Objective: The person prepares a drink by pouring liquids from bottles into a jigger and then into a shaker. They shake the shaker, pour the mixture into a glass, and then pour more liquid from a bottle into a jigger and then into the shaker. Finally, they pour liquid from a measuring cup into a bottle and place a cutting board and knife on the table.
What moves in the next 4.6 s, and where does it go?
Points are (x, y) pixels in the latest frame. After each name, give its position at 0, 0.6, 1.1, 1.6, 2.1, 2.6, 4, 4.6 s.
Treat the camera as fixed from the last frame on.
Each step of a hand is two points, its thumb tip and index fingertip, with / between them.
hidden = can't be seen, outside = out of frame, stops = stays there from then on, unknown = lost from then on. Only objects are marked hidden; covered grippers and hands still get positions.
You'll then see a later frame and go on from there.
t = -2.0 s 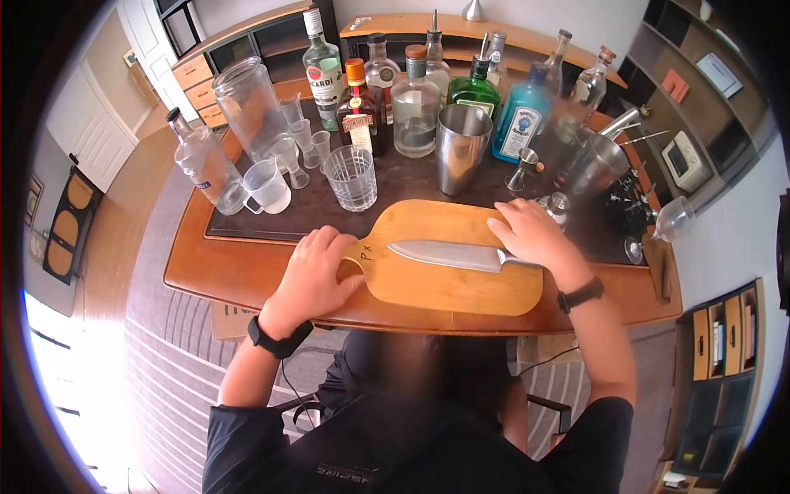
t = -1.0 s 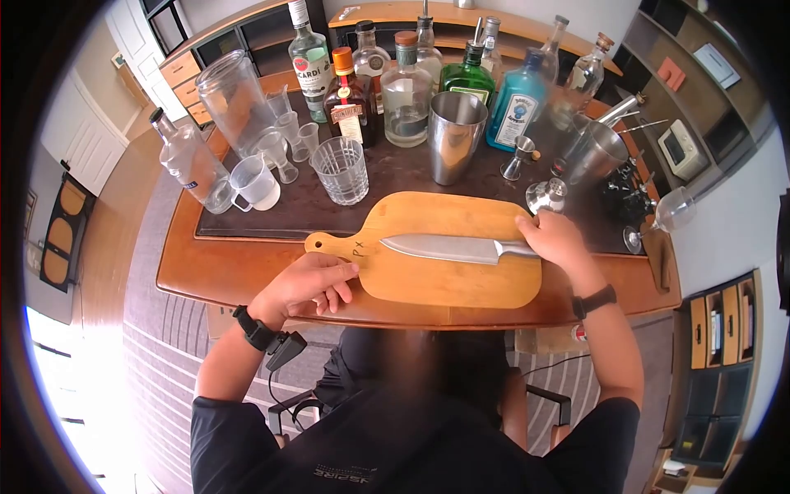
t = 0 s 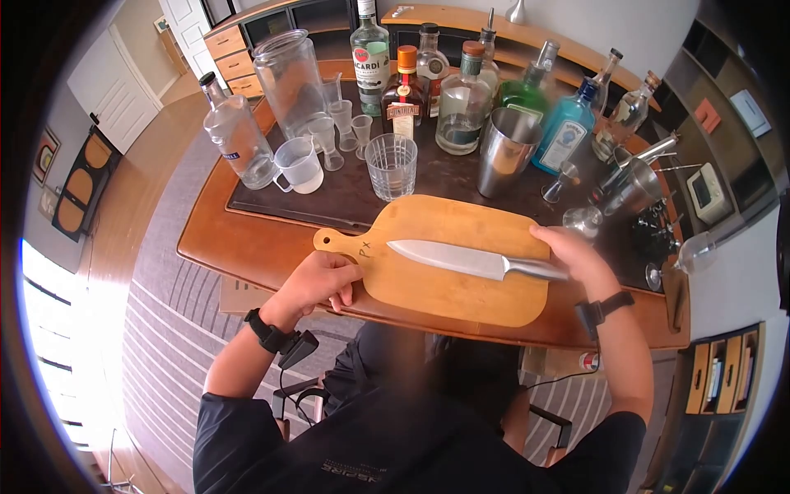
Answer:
wooden cutting board: (452, 261) (451, 261) (445, 263) (397, 246) (353, 219) (349, 182) (369, 117) (244, 19)
steel chef's knife: (473, 261) (475, 264) (474, 261) (436, 252) (383, 224) (361, 175) (371, 116) (202, 29)
left hand: (359, 270)/(355, 286) (355, 267)/(356, 281) (356, 268)/(356, 283) (277, 246)/(321, 235) (350, 295)/(348, 253) (293, 234)/(308, 194) (262, 188)/(299, 147) (140, 69)/(153, 63)
right hand: (531, 227)/(527, 239) (533, 222)/(521, 234) (538, 227)/(521, 238) (531, 218)/(496, 220) (489, 199)/(447, 209) (483, 187)/(446, 182) (488, 149)/(436, 156) (492, 222)/(483, 229)

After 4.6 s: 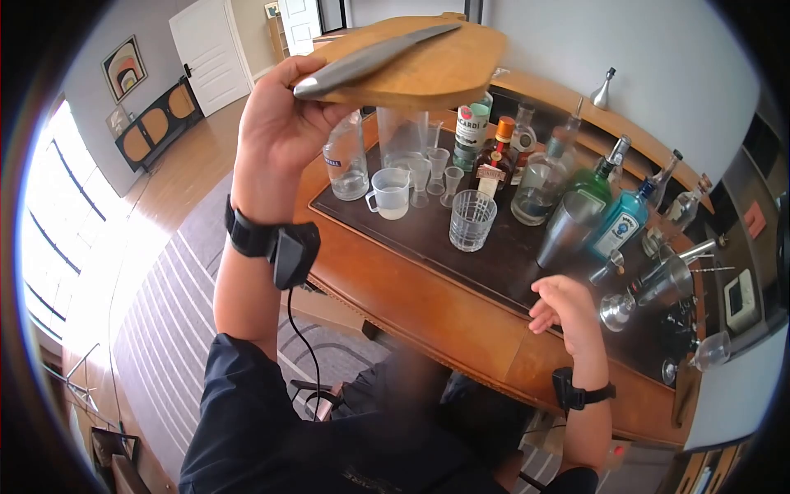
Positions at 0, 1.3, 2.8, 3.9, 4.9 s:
wooden cutting board: (405, 59) (300, 83) (378, 132) (381, 140) (381, 140)
steel chef's knife: (377, 54) (289, 89) (383, 141) hidden hidden
left hand: (313, 58)/(329, 60) (258, 100)/(263, 98) (336, 141)/(339, 142) (282, 124)/(277, 121) (585, 254)/(563, 198)
right hand: (545, 284)/(536, 290) (564, 297)/(560, 303) (561, 299)/(559, 306) (560, 299)/(557, 306) (619, 298)/(628, 301)

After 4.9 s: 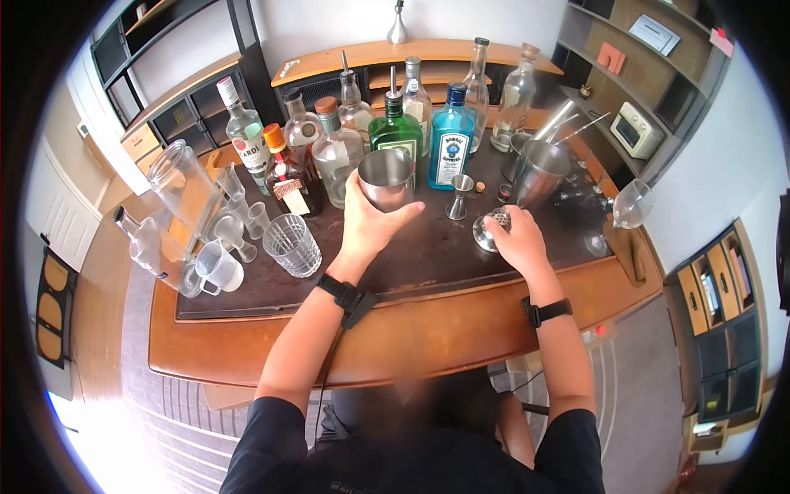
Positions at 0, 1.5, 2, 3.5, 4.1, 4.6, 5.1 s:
steel cocktail shaker cup: (388, 185) (416, 216) (416, 208) (381, 208) (381, 226) (367, 228) (374, 233)
steel shaker strainer lid: (492, 230) (413, 177) (413, 175) (378, 168) (393, 186) (386, 201) (398, 190)
left hand: (417, 207)/(364, 166) (434, 244)/(420, 200) (432, 246)/(403, 181) (394, 257)/(344, 193) (395, 262)/(357, 198) (387, 262)/(351, 199) (390, 266)/(349, 199)
right hand: (488, 221)/(503, 214) (391, 169)/(404, 160) (391, 214)/(424, 155) (355, 209)/(390, 142) (350, 243)/(388, 153) (350, 258)/(374, 165) (359, 248)/(384, 165)

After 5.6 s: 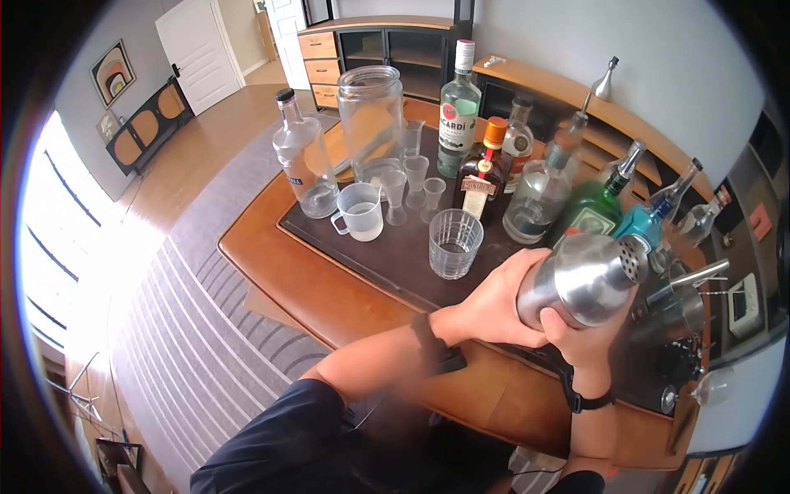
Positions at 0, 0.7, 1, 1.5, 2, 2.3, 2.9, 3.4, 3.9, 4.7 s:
steel shaker strainer lid: (599, 275) (591, 268) (590, 271) (578, 272) (579, 269) (573, 260) (575, 257) (575, 256) (569, 261) (571, 249)
left hand: (547, 333)/(550, 251) (547, 333)/(543, 252) (547, 331)/(544, 253) (548, 325)/(548, 250) (546, 326)/(542, 250) (544, 326)/(541, 255) (546, 326)/(543, 250) (548, 317)/(543, 255) (538, 324)/(540, 259) (545, 330)/(532, 246)
right hand: (549, 299)/(602, 247) (542, 298)/(601, 238) (541, 303)/(601, 241) (536, 300)/(597, 241) (539, 295)/(592, 239) (539, 287)/(586, 240) (538, 289)/(587, 236) (543, 289)/(584, 238) (536, 296)/(591, 232) (532, 287)/(575, 232)

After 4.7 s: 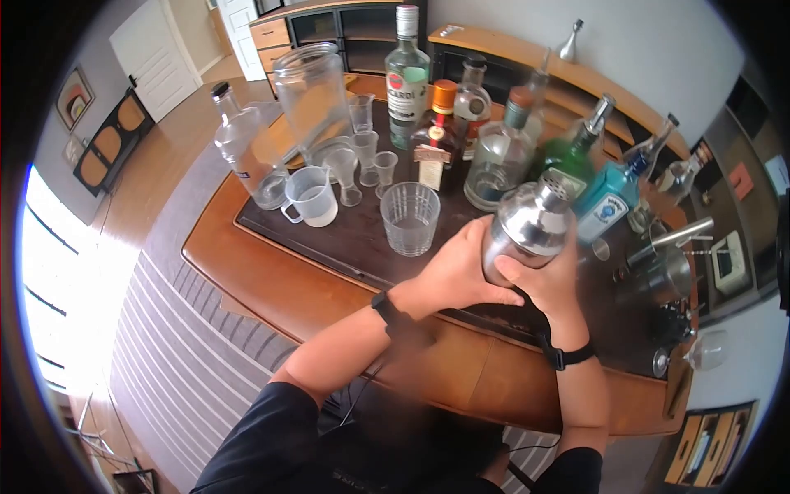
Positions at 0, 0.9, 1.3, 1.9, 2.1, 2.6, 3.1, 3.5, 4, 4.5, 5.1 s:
steel cocktail shaker cup: (511, 249) (473, 234) (502, 226) (537, 226) (538, 223) (537, 203) (526, 174) (515, 152) (510, 143) stops
steel shaker strainer lid: (538, 215) (446, 218) (446, 215) (455, 214) (455, 214) (445, 207) (432, 196) (423, 195) stops
left hand: (517, 305)/(495, 214) (424, 243)/(398, 182) (421, 243)/(399, 188) (420, 245)/(400, 190) (422, 245)/(401, 191) stops
right hand: (497, 260)/(542, 196) (449, 261)/(471, 191) (467, 255)/(462, 183) (484, 249)/(464, 180) (486, 250)/(465, 179) (484, 244)/(452, 174) (475, 205)/(431, 163) (467, 181)/(416, 151) (456, 177)/(406, 151) (456, 175)/(407, 147) (451, 184)/(411, 154)

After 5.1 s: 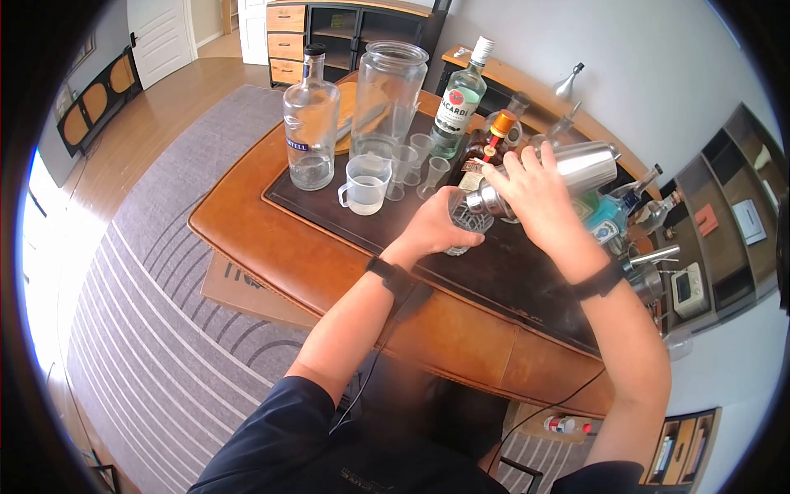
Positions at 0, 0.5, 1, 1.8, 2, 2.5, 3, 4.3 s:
steel cocktail shaker cup: (569, 173) (570, 180) (571, 185) (572, 186) (572, 186) (572, 186) (566, 259) (568, 257)
steel shaker strainer lid: (491, 198) (494, 203) (496, 204) (496, 205) (496, 205) (496, 204) (596, 216) (605, 233)
right hand: (515, 194)/(491, 164) (521, 200)/(496, 170) (525, 199)/(501, 173) (526, 200)/(502, 174) (524, 199)/(501, 173) (523, 201)/(499, 173) (565, 235)/(601, 212) (621, 272)/(609, 278)

